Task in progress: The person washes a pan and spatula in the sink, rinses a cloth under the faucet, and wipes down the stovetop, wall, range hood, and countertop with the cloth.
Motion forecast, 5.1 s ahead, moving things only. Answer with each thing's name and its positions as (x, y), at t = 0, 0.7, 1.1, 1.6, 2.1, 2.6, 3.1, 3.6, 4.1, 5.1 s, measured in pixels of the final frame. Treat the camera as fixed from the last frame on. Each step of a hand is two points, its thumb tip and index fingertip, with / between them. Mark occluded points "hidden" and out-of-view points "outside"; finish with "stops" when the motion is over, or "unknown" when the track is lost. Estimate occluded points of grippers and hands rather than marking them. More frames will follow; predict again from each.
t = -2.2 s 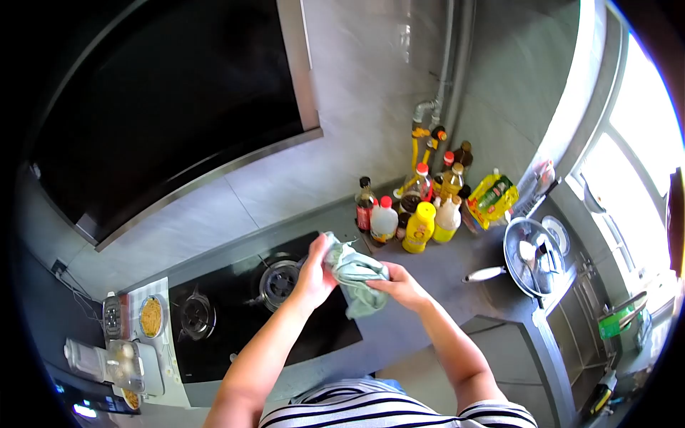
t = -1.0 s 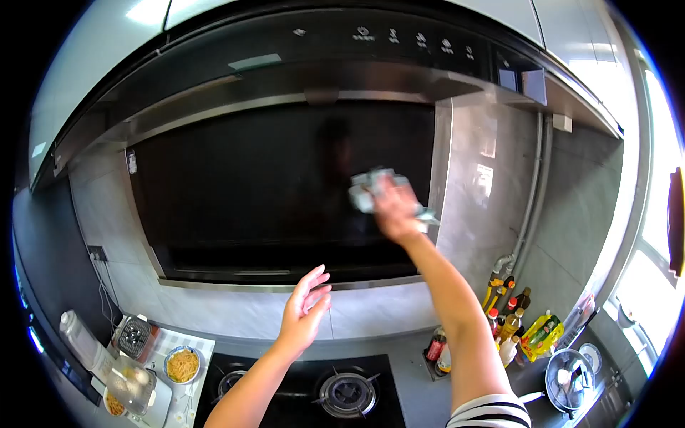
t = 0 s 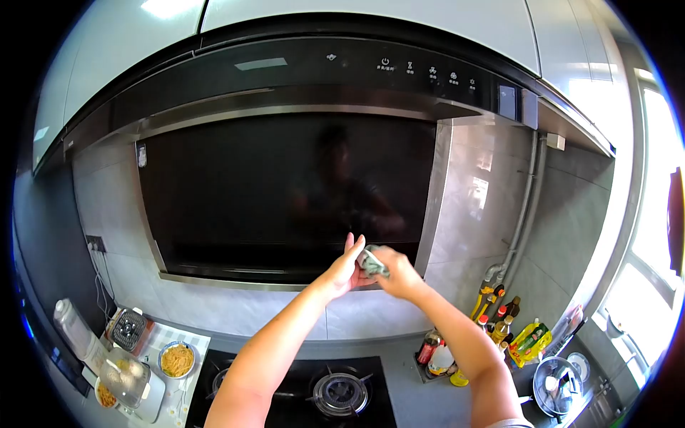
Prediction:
light green cloth: (371, 262) (432, 138) (438, 163) (343, 205) (262, 198) (224, 186) (192, 195) (253, 222) (273, 231) (360, 294)
left hand: (363, 237)/(351, 236) (344, 238)/(338, 220) (378, 260)/(372, 238) (356, 281)/(351, 261) (239, 266)/(226, 233) (201, 263)/(195, 230) (181, 258)/(171, 227) (187, 269)/(174, 235) (209, 275)/(202, 241) (359, 308)/(364, 268)
right hand: (378, 271)/(369, 256) (416, 154)/(431, 140) (429, 180)/(439, 161) (333, 230)/(336, 210) (264, 219)/(260, 206) (230, 204)/(223, 190) (201, 215)/(192, 206) (256, 245)/(254, 234) (275, 254)/(264, 236) (358, 299)/(363, 277)

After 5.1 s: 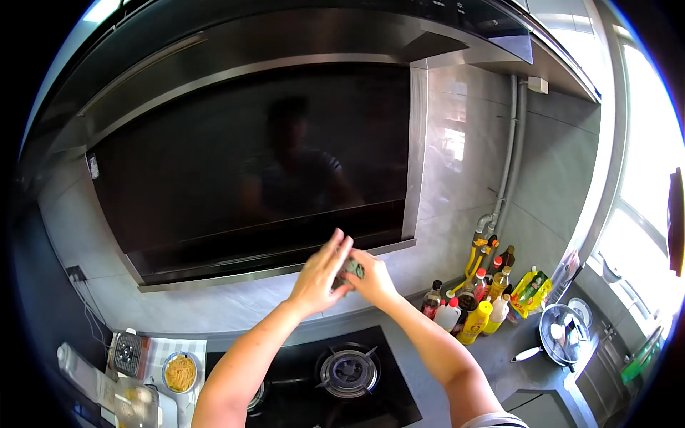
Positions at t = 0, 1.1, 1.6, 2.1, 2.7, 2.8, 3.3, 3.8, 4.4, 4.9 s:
light green cloth: (350, 269) (404, 150) (317, 116) (156, 120) (84, 166) (95, 203) (111, 251) (105, 233) (115, 252) (95, 211)
left hand: (351, 284)/(350, 238) (308, 271)/(304, 250) (185, 265)/(167, 233) (136, 272)/(119, 242) (126, 280)/(109, 250) (130, 281)/(111, 252) (130, 300)/(110, 275) (135, 300)/(114, 275) unknown
right hand: (348, 273)/(349, 248) (386, 162)/(395, 141) (294, 133)/(303, 109) (146, 149)/(144, 128) (89, 188)/(81, 175) (103, 218)/(93, 215) (122, 264)/(109, 259) (114, 253)/(102, 242) (123, 268)/(116, 261) (104, 228)/(95, 222)

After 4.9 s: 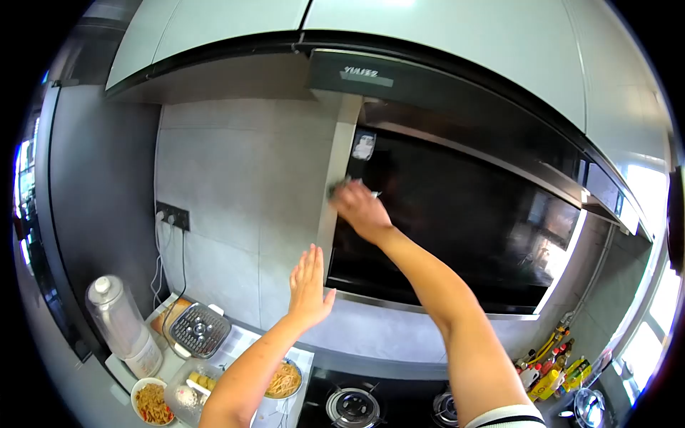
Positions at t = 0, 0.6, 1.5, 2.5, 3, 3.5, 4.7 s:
light green cloth: (342, 189) (453, 156) (528, 184) (571, 207) (584, 215) (589, 229) (579, 226)
left hand: (332, 291)/(318, 250) (386, 285)/(386, 242) (500, 261)/(505, 222) (527, 262)/(542, 219) (526, 264)/(542, 219) unknown
right hand: (345, 213)/(333, 200) (449, 177)/(445, 154) (527, 202)/(526, 183) (566, 222)/(570, 205) (581, 229)/(584, 214) (583, 237)/(591, 225) (576, 235)/(581, 228)

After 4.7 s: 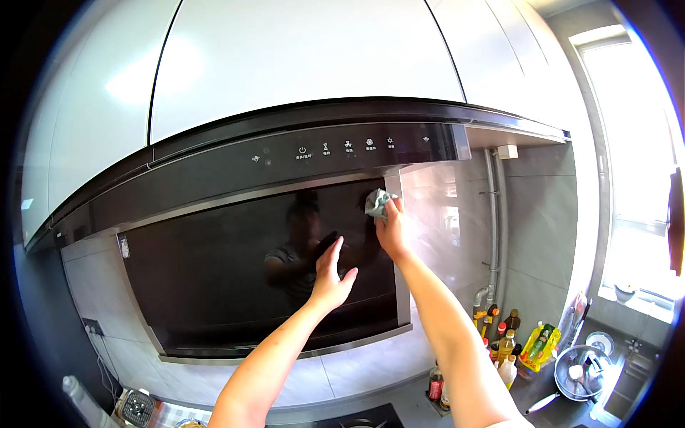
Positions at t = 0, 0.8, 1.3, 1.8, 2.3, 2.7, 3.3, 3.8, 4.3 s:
light green cloth: (379, 203) (369, 348) outside outside outside outside (401, 398) outside outside
left hand: (354, 272)/(340, 237) (360, 362)/(345, 333) outside outside outside outside outside outside outside
right hand: (382, 216)/(383, 204) (366, 350)/(368, 340) outside outside outside outside (408, 402)/(402, 394) outside outside

